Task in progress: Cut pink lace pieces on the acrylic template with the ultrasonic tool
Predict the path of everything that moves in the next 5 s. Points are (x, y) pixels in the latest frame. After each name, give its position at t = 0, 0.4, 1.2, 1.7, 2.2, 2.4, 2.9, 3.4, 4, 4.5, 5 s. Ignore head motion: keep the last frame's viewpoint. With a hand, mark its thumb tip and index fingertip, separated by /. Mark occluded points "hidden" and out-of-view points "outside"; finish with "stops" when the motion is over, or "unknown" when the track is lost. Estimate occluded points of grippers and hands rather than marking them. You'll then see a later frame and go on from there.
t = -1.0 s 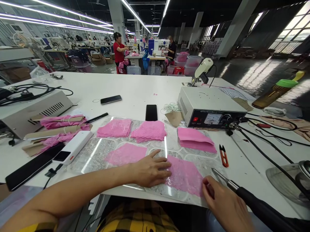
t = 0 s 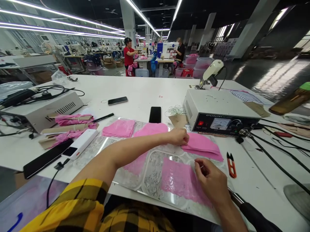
plain pink fabric piece: (202, 143) (200, 142) (198, 140) (197, 138) (179, 156) (178, 170) (181, 175) (180, 174) (183, 179) (181, 178) (179, 177)
left hand: (190, 144)/(189, 140) (189, 141)/(190, 137) (190, 137)/(190, 134) (187, 139)/(184, 141) (170, 159)/(170, 162) (167, 170)/(167, 174) (165, 173)/(165, 177) (165, 174)/(164, 178) (166, 177)/(165, 181) (166, 179)/(164, 182) (167, 180)/(166, 183)
right hand: (196, 163)/(195, 163) (199, 159)/(195, 158) (196, 150)/(192, 145) (197, 144)/(196, 141) (195, 164)/(190, 162) (198, 184)/(191, 181) (206, 193)/(201, 187) (203, 180)/(204, 183) (208, 191)/(208, 192) (179, 192)/(174, 188) (175, 189)/(172, 190)

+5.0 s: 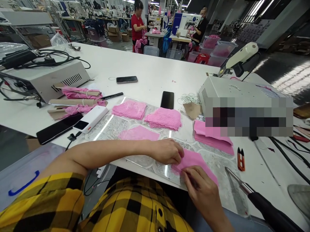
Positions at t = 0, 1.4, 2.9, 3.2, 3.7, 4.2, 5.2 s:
plain pink fabric piece: (193, 162) (148, 149) (142, 140) (140, 139) (140, 134) stops
left hand: (177, 163)/(175, 166) (156, 140)/(155, 145) (136, 146)/(144, 143) (142, 160)/(152, 148) (155, 166)/(166, 161) (175, 168)/(176, 167) (193, 176)/(204, 173)
right hand: (186, 172)/(182, 172) (158, 145)/(151, 140) (154, 151)/(149, 147) (155, 158)/(148, 154) (196, 169)/(190, 163) (206, 177)/(201, 170) (225, 194)/(223, 186)

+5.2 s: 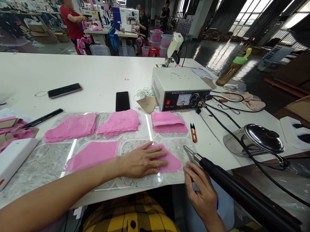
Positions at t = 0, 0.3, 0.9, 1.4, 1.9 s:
black handheld ultrasonic cutter: (245, 196) (245, 196) (243, 183) (247, 189) (244, 188)
right hand: (187, 175)/(184, 168) (191, 176)/(189, 171) (237, 175)/(240, 163) (246, 188)/(243, 178) (242, 183)/(238, 176)

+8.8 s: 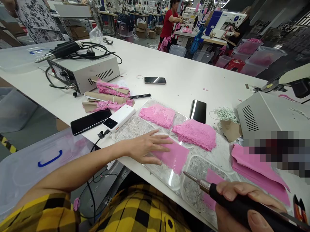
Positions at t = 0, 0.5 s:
left hand: (161, 166)/(172, 153) (154, 164)/(164, 154)
right hand: (246, 206)/(250, 199) (240, 205)/(243, 197)

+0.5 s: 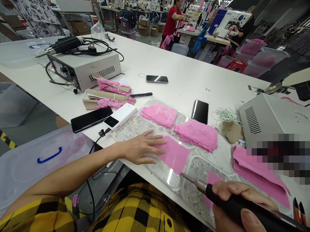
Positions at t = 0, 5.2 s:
black handheld ultrasonic cutter: (248, 212) (193, 167)
left hand: (155, 164)/(165, 154) (151, 145)/(162, 149)
right hand: (243, 209)/(247, 200) (197, 164)/(196, 156)

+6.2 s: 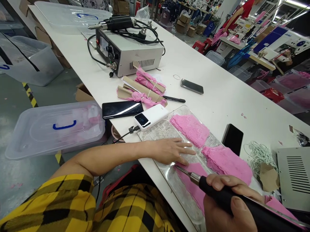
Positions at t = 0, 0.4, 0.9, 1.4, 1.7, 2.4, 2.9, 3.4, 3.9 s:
black handheld ultrasonic cutter: (244, 205) (290, 225) (308, 225) (303, 221) (301, 225) (294, 219) (283, 214) (271, 210) (267, 207)
left hand: (178, 160)/(186, 167) (178, 158)/(186, 165) (183, 168)/(188, 173) (182, 169)/(187, 173) (183, 170)/(188, 173) (172, 171)/(180, 172) (171, 172)/(180, 173) (169, 173)/(178, 176) (169, 173)/(177, 175)
right hand: (232, 196)/(236, 193) (271, 205)/(277, 201) (267, 191)/(275, 188) (262, 188)/(268, 188) (264, 194)/(269, 191) (258, 190)/(262, 189) (251, 188)/(255, 188) (243, 187)/(247, 184) (241, 185)/(244, 183)

